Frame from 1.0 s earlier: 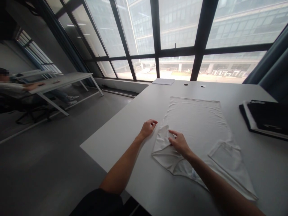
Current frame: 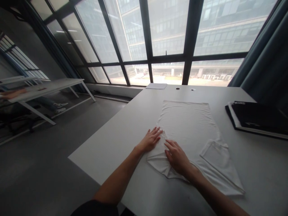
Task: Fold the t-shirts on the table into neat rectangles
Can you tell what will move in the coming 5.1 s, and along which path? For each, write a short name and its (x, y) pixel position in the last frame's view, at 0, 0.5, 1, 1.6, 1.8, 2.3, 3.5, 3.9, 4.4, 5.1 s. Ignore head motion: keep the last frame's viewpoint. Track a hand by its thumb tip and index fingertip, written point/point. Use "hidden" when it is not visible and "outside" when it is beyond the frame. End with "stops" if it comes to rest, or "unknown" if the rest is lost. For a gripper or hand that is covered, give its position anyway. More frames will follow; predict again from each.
left hand: (159, 137)/(162, 130) (154, 132)/(156, 132) (154, 129)/(154, 129) (163, 138)/(165, 130) (164, 138)/(166, 131) (164, 137)/(168, 130) (171, 146)/(175, 138) (171, 145)/(175, 137) (167, 142)/(168, 132) (162, 136)/(161, 128)
right hand: (167, 151)/(163, 144) (168, 158)/(163, 149) (167, 157)/(163, 148) (168, 157)/(163, 148) (167, 157)/(163, 148) (175, 147)/(169, 141) (236, 171)/(229, 155) (243, 181)/(234, 161) (213, 155)/(210, 143) (212, 156)/(209, 144)

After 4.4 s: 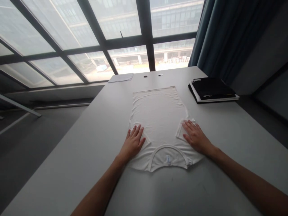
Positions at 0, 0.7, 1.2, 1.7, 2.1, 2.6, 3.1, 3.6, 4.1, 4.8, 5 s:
left hand: (144, 138)/(144, 127) (138, 134)/(134, 126) (138, 133)/(136, 124) (147, 140)/(148, 130) (147, 141)/(147, 131) (142, 137)/(139, 128) (136, 134)/(132, 127) (121, 129)/(124, 125) (127, 131)/(129, 131) (143, 138)/(140, 127) (142, 137)/(140, 126)
right hand: (185, 133)/(182, 124) (185, 135)/(181, 125) (186, 134)/(182, 125) (186, 134)/(182, 124) (184, 137)/(181, 126) (187, 131)/(188, 122) (196, 124)/(195, 118) stops

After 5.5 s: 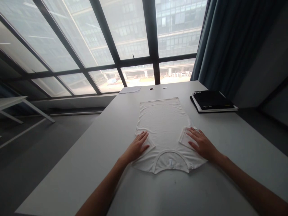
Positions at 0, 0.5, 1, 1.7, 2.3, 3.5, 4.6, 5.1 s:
white t-shirt: (165, 130) (165, 130) (165, 132) (164, 128) (163, 126) (163, 118) stops
left hand: (148, 146)/(149, 135) (139, 170)/(142, 167) (137, 170)/(139, 171) (137, 148)/(138, 150) (140, 141)/(140, 141) (142, 118)/(142, 118) (141, 120)/(141, 117) (141, 116)/(142, 117)
right hand: (189, 143)/(185, 135) (200, 168)/(194, 161) (204, 168)/(201, 170) (197, 144)/(196, 146) (193, 135)/(196, 138) (184, 113)/(184, 115) (181, 116)/(179, 113) (177, 111)/(177, 112)

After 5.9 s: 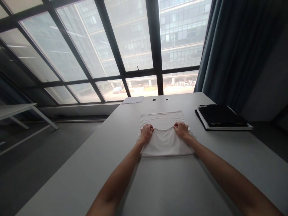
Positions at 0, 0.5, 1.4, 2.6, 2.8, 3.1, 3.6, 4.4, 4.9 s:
white t-shirt: (164, 134) (165, 133) (165, 133) (165, 134) (165, 133) (166, 133) (164, 134) (168, 157) (168, 158)
left hand: (153, 129)/(152, 129) (161, 137)/(159, 131) (148, 136)/(145, 131) (150, 137)/(146, 132) (150, 138)/(146, 132) (149, 137)/(146, 132) (149, 140)/(146, 134) (130, 184)/(135, 171) (125, 195)/(127, 187)
right hand: (175, 126)/(175, 126) (172, 135)/(172, 128) (204, 129)/(202, 123) (190, 132)/(190, 125) (191, 132)/(191, 124) (192, 131)/(191, 125) (182, 141)/(182, 134) (212, 187)/(202, 172) (217, 196)/(207, 185)

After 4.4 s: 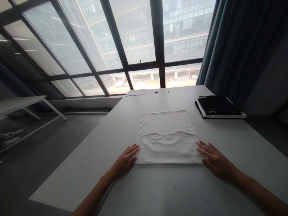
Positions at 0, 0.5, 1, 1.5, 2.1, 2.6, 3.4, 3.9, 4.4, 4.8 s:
white t-shirt: (167, 137) (167, 138) (167, 138) (169, 139) (167, 134) (165, 128) (165, 125) (165, 122) stops
left hand: (135, 157)/(139, 148) (132, 164)/(133, 159) (130, 165)/(136, 161) (131, 165)/(134, 165) (131, 133)/(132, 130) (141, 120)/(140, 119) (140, 116)/(141, 115) (141, 113)/(142, 113) (142, 111)/(143, 111) (165, 119)/(165, 115)
right hand: (203, 160)/(196, 149) (205, 166)/(198, 158) (211, 164)/(204, 159) (216, 162)/(211, 160) (204, 126)/(203, 125) (187, 112)/(186, 113) (186, 110)/(185, 111) (185, 109)/(184, 110) (184, 108)/(184, 109) (168, 116)/(168, 113)

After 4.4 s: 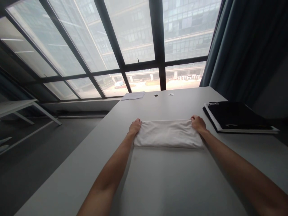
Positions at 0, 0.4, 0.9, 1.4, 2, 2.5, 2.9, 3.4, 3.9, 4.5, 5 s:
white t-shirt: (167, 134) (168, 133) (167, 133) (167, 133) (171, 152) (174, 167) (171, 163) (171, 161) stops
left hand: (140, 121)/(140, 121) (168, 133)/(168, 126) (149, 130)/(149, 124) (137, 147)/(140, 143) (131, 169)/(133, 169) (150, 160)/(153, 154) (139, 145)/(139, 145) (139, 141)/(139, 138) (153, 149)/(152, 139) (165, 150)/(164, 139) (184, 153)/(181, 141)
right hand: (192, 118)/(191, 118) (172, 129)/(172, 124) (186, 129)/(187, 122) (195, 149)/(193, 149) (219, 166)/(215, 169) (195, 166)/(190, 160) (190, 147)/(186, 140) (191, 147)/(188, 139) (190, 148)/(189, 139) (201, 140)/(201, 132) (188, 150)/(188, 139)

